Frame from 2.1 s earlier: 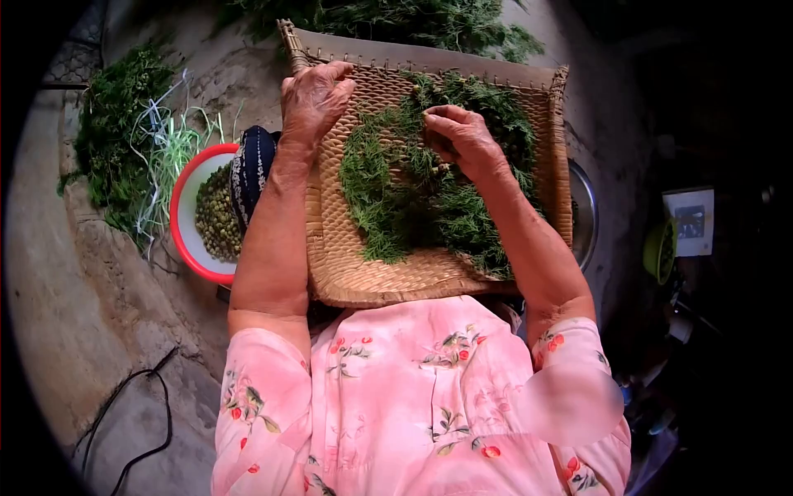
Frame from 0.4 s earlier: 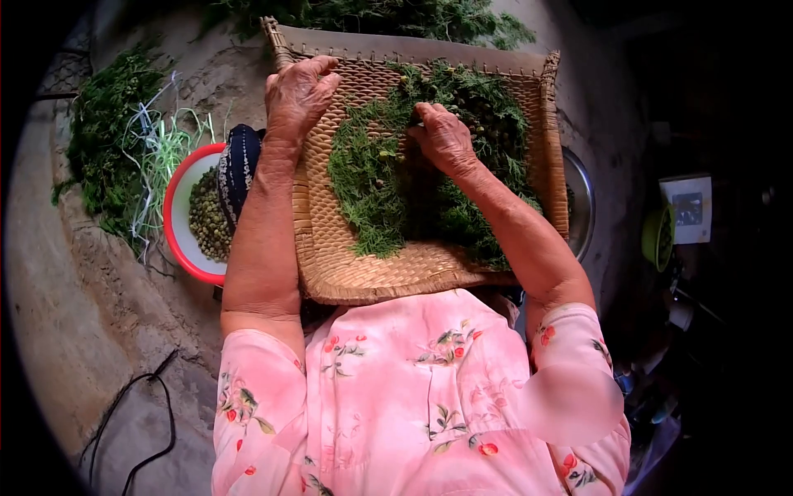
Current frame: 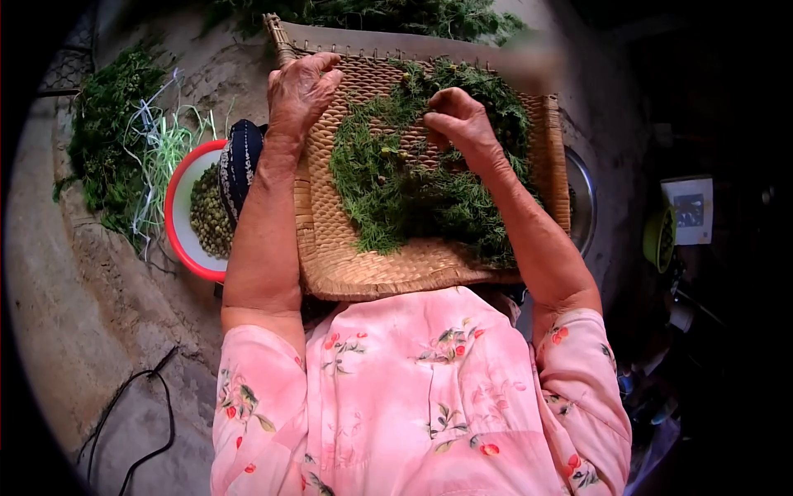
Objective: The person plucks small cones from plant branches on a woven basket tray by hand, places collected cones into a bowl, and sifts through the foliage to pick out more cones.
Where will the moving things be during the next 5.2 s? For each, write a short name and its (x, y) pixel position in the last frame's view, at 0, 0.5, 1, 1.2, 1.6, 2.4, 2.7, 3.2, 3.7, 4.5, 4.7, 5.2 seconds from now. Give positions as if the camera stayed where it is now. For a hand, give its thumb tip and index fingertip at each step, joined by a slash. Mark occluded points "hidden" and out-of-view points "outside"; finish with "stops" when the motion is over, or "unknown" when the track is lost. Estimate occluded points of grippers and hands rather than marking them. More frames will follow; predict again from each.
handful of small green cones: hidden hidden (436, 138) (425, 153) hidden hidden hidden hidden hidden hidden hidden hidden
right hand: (430, 118)/(431, 109) (395, 152)/(394, 137) (432, 113)/(419, 110) (414, 165)/(418, 153) (404, 147)/(405, 133) (387, 183)/(386, 172) (386, 174)/(380, 166) (422, 167)/(416, 153) (431, 147)/(429, 139) (460, 113)/(465, 85) (401, 129)/(412, 92) (394, 88)/(410, 57)

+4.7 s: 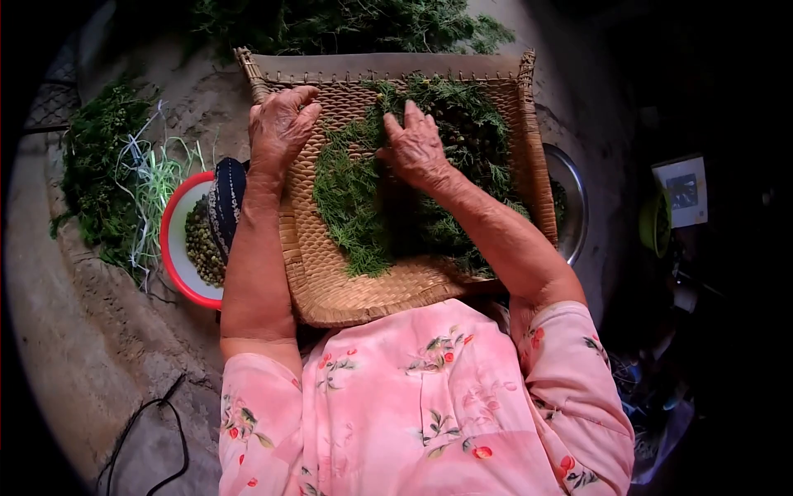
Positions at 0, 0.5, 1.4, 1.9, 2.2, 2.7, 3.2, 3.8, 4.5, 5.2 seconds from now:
left hand: (317, 103)/(314, 91) (324, 107)/(320, 91) (328, 111)/(322, 94) stops
right hand: (381, 151)/(388, 113) (369, 111)/(383, 77) (375, 95)/(373, 85) (388, 113)/(383, 112) (366, 148)/(362, 142) (377, 141)/(371, 138) (354, 159)/(359, 150) (367, 180)/(363, 170) (397, 148)/(387, 142) (378, 157)/(383, 150)

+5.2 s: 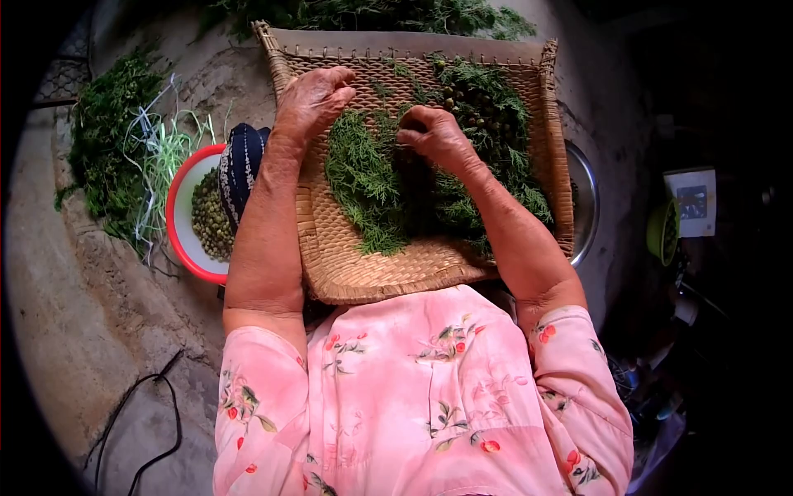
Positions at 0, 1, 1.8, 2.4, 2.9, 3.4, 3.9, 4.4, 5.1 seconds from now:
handful of small green cones: hidden (451, 130) hidden hidden (398, 156) (378, 155) (385, 147) (484, 101) (519, 99)
pile of loose green sprigs: (367, 186) (367, 186) (367, 186) (367, 186) (367, 186) (367, 186) (367, 186) (367, 186) (391, 213)
right hand: (399, 134)/(404, 128) (451, 105)/(445, 98) (408, 162)/(408, 147) (399, 152)/(398, 148) (394, 164)/(391, 150) (375, 158)/(375, 147) (382, 154)/(382, 150) (495, 71)/(472, 70) (538, 69)/(514, 66)

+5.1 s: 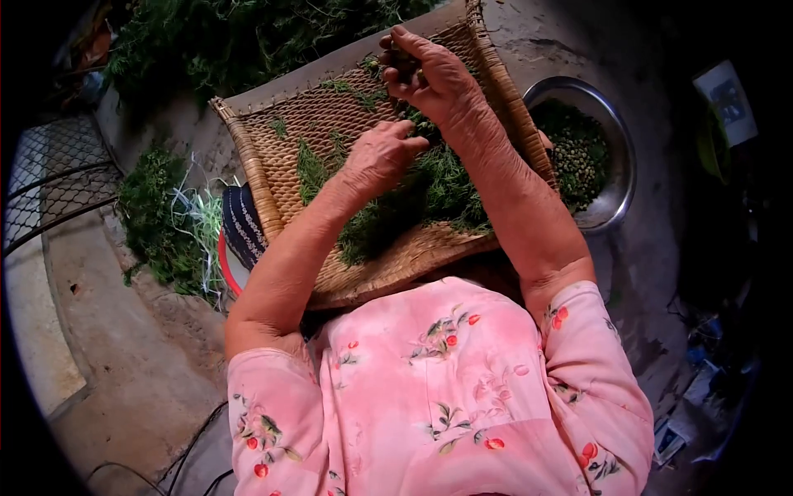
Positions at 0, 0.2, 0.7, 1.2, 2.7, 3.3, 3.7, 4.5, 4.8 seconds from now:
handful of small green cones: (408, 68) (418, 66) (407, 76) (421, 118) (437, 132) (473, 118) (458, 127) (469, 115) (467, 116)
pile of loose green sprigs: (378, 217) (382, 215) (363, 206) (402, 198) stops
left hand: (407, 158)/(425, 142) (408, 161)/(428, 144) (320, 155)/(320, 147) (344, 155)/(343, 150) (385, 126)/(383, 114) (370, 136)/(364, 125) (366, 147)/(363, 135) (374, 106)/(372, 99) (385, 121)/(384, 109)
right hand: (405, 29)/(385, 41) (415, 26)/(396, 39) (400, 32)/(384, 44) (427, 77)/(405, 90) (447, 89)/(419, 101) (489, 70)/(457, 81) (477, 82)/(447, 91) (487, 73)/(455, 82) (481, 74)/(457, 85)

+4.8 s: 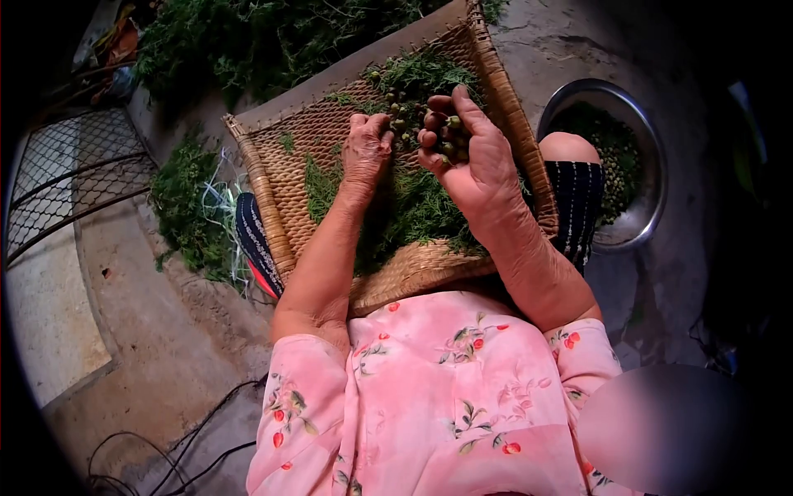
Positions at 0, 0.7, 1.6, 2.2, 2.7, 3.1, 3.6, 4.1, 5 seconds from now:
handful of small green cones: (450, 138) (440, 140) (438, 140) (450, 135) (450, 135) (448, 137) (452, 134) (454, 134) (464, 128)
left hand: (387, 132)/(386, 120) (398, 107)/(400, 86) (411, 122)/(409, 107) (336, 140)/(335, 135) (383, 114)/(374, 111) (390, 134)/(385, 126) (377, 122)/(374, 119) (366, 118)/(367, 116) (396, 139)/(392, 133)
right hand: (465, 89)/(439, 104) (460, 91)/(428, 105) (460, 91)/(428, 105) (463, 90)/(438, 104) (463, 90)/(437, 103) (461, 93)/(437, 105) (465, 90)/(441, 101) (465, 90)/(443, 100) (476, 86)/(454, 94)

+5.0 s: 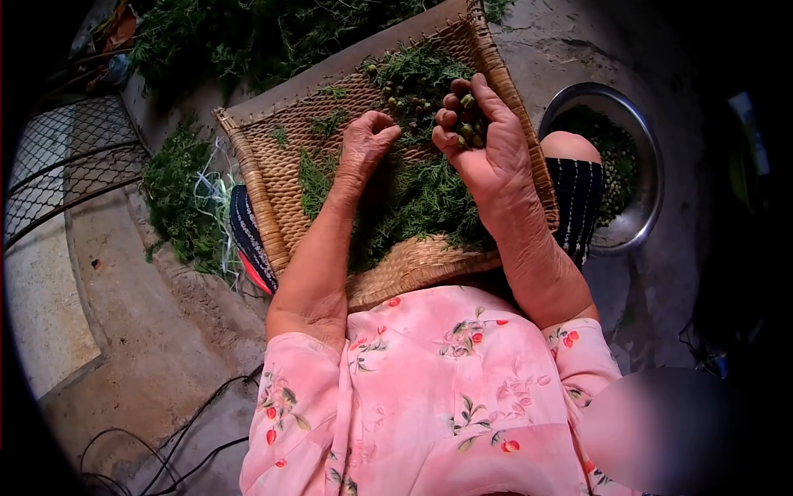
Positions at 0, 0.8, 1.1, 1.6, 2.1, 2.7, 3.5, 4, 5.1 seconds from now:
handful of small green cones: (470, 122) (475, 120) (493, 110) (506, 106) (506, 106) (496, 110) (490, 113) stops
pile of loose green sprigs: (400, 208) (400, 208) (400, 208) (400, 208) (413, 200) (416, 210) (399, 208) (398, 209) (372, 219)
left hand: (396, 130)/(391, 124) (420, 127)/(415, 121) (413, 126)/(406, 124) (451, 117)/(448, 115) (406, 189)/(408, 188) (399, 206)/(398, 203) (351, 182)/(353, 177) (377, 193)/(373, 193) (337, 252)/(348, 241)
right hand: (484, 80)/(461, 86) (487, 78)/(467, 83) (506, 72)/(485, 74) (520, 70)/(501, 67) (519, 71)/(499, 69) (506, 74)/(489, 75) (504, 76)/(481, 77) (500, 79)/(478, 79) (498, 82)/(477, 78)

